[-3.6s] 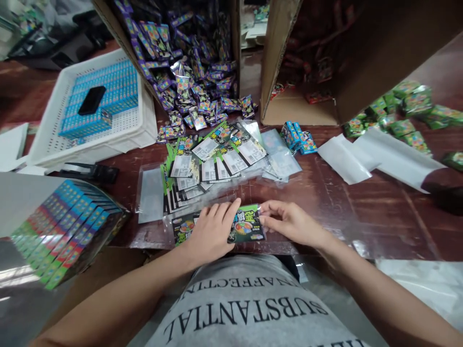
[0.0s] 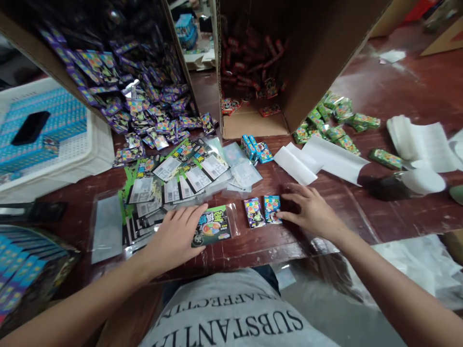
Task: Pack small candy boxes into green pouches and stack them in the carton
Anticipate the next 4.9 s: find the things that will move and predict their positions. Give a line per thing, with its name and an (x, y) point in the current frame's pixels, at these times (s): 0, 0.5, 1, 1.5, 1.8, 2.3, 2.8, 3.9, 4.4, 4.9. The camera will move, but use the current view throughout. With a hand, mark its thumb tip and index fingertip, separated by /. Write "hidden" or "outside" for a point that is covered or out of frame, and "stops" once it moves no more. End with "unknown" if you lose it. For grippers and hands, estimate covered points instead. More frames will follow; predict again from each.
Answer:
green printed pouch: (197, 227) (192, 232) (199, 236) (194, 229) (195, 242) (205, 232) (205, 231) (203, 226) (207, 228) (218, 216)
purple candy packet: (254, 212) (252, 228) (237, 226) (239, 228) (236, 240) (234, 229) (232, 225) hidden hidden hidden
small blue candy box: (273, 209) (269, 227) (256, 224) (259, 232) (260, 238) (246, 229) (258, 230) (245, 226) (242, 215) (235, 188)
left hand: (202, 240)/(208, 208) (202, 249)/(204, 211) (205, 253)/(208, 212) (201, 247)/(199, 205) (200, 259)/(207, 215) (209, 247)/(211, 208) (208, 250)/(212, 211) (210, 244)/(208, 202) (213, 244)/(214, 201) (236, 229)/(210, 184)
right hand: (277, 217)/(276, 198) (265, 245)/(246, 214) (252, 239)/(235, 210) (249, 247)/(238, 216) (253, 261)/(232, 225) (239, 250)/(227, 207) (267, 245)/(252, 218) (258, 244)/(240, 212) (252, 233)/(233, 206) (243, 208)/(244, 189)

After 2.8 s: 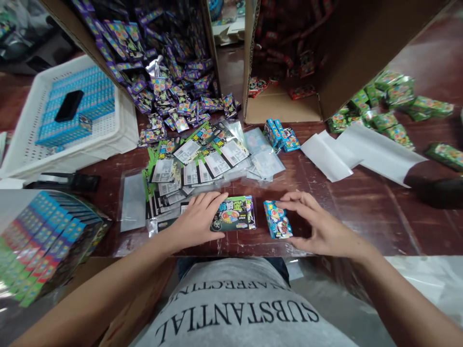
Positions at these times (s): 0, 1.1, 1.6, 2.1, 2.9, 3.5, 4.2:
green printed pouch: (221, 214) (221, 209) (225, 212) (238, 201) (242, 236) (241, 241) (241, 235)
small blue candy box: (278, 220) (267, 214) (264, 203) (259, 174) (244, 201) hidden hidden
left hand: (224, 233)/(229, 196) (227, 227)/(228, 186) (230, 228)/(234, 186) (257, 217)/(231, 167) (234, 204)/(235, 202) (244, 210)/(244, 209) (241, 198)/(243, 203)
right hand: (286, 236)/(273, 207) (279, 234)/(263, 199) (274, 222)/(256, 192) (266, 196)/(269, 176) (257, 209)/(256, 204) (256, 214)/(255, 210) (256, 213)/(252, 203)

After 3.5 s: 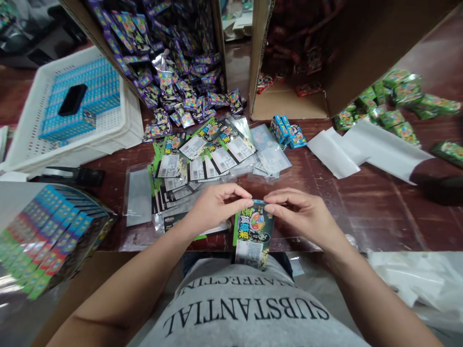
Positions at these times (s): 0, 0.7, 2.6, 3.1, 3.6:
green printed pouch: (252, 234) (250, 229) (137, 263) (55, 253) (52, 251)
left hand: (254, 203)/(253, 203) (250, 193)/(251, 198) (94, 302)/(164, 236) (64, 263)/(35, 258) (66, 251)/(46, 242)

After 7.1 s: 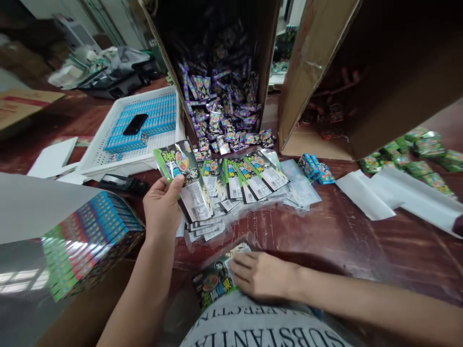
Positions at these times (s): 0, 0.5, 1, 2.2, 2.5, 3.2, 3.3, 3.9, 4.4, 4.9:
green printed pouch: (185, 180) (228, 204) (272, 228) (256, 227) stops
small blue candy box: hidden hidden hidden (342, 222) (348, 242) (306, 215) stops
purple candy packet: hidden hidden hidden (310, 228) (312, 230) (323, 234) (323, 234) (323, 234) (323, 234) hidden
small red candy box: hidden hidden hidden (337, 129) (337, 129) (337, 129) (337, 129) (346, 130) (371, 225) (371, 242)
small green candy box: hidden hidden hidden hidden hidden hidden hidden (405, 155) (422, 245) (407, 259)
left hand: (184, 176)/(179, 174) (221, 198)/(221, 196) (251, 210)/(249, 204) (332, 231)/(310, 206) (318, 242)/(331, 213) (303, 235)/(320, 199) (333, 192)/(340, 168) (354, 134)/(356, 119) (379, 216)/(385, 211) (366, 256)/(391, 225)
right hand: (241, 282)/(232, 275) (253, 195)/(247, 179) (277, 214)/(277, 217) (349, 235)/(353, 199) (352, 257)/(368, 219) (418, 171)/(455, 146) (413, 158)/(431, 143) (388, 155)/(399, 147) (446, 236)/(416, 224) (387, 270)/(427, 232)

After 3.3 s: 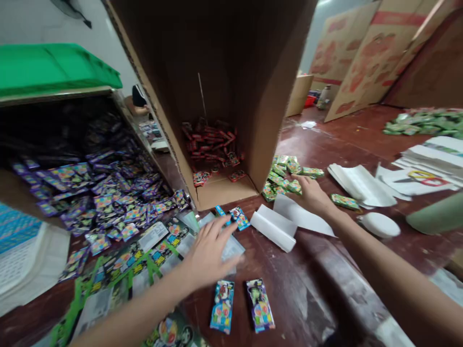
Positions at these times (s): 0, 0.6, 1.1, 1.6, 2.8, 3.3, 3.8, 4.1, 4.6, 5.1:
green printed pouch: (174, 335) (174, 335) (174, 335) (174, 335) outside outside outside outside outside (217, 346)
small blue candy box: (223, 306) (223, 306) (223, 306) (223, 306) (239, 323) outside outside outside hidden hidden
purple candy packet: (260, 305) (260, 305) (260, 305) hidden (260, 312) (266, 340) (259, 334) (255, 330) (249, 329) hidden
small red candy box: (237, 175) (239, 179) (282, 278) (295, 291) hidden hidden hidden hidden (264, 336) (253, 323)
small green candy box: hidden (283, 184) (319, 280) (321, 300) (287, 286) (281, 308) (277, 309) (276, 303) (278, 332) (268, 317)
left hand: (239, 256)/(237, 225) (244, 182)/(241, 169) (279, 268)/(284, 255) (297, 315)/(297, 263) outside/(240, 340) outside outside/(215, 334) outside/(215, 329) outside/(219, 322) outside/(223, 312)
right hand: (284, 191)/(287, 176) (275, 186)/(278, 178) (324, 265)/(308, 255) (317, 322)/(316, 262) outside/(233, 302) outside/(234, 339) outside/(225, 318) outside/(233, 308) outside/(240, 299) outside/(241, 309)

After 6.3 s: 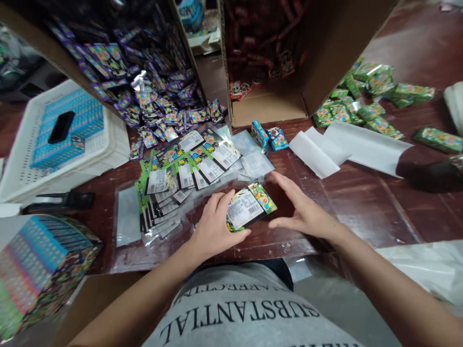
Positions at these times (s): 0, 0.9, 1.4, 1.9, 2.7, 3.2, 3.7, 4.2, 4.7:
green printed pouch: (235, 212) (225, 222) (224, 215) (228, 217) (239, 203) (239, 203) (239, 203) (239, 203) (237, 206)
white sticker sheet: (314, 154) (314, 154) (314, 154) (314, 154) (292, 159) (277, 182) (274, 184) (278, 183) (277, 175)
left hand: (246, 230)/(237, 191) (220, 199)/(221, 191) (218, 185)/(218, 178) (227, 185)/(227, 188) (258, 148)/(256, 132) (268, 176)/(276, 144) (266, 169)/(264, 166) (269, 163)/(265, 171) (246, 175)/(248, 172)
right hand: (268, 225)/(269, 177) (245, 196)/(244, 180) (241, 192)/(238, 185) (241, 183)/(243, 188) (312, 180)/(308, 180) (292, 181)/(299, 154) (292, 162)/(290, 161) (284, 164)/(285, 134) (306, 159)/(322, 127)

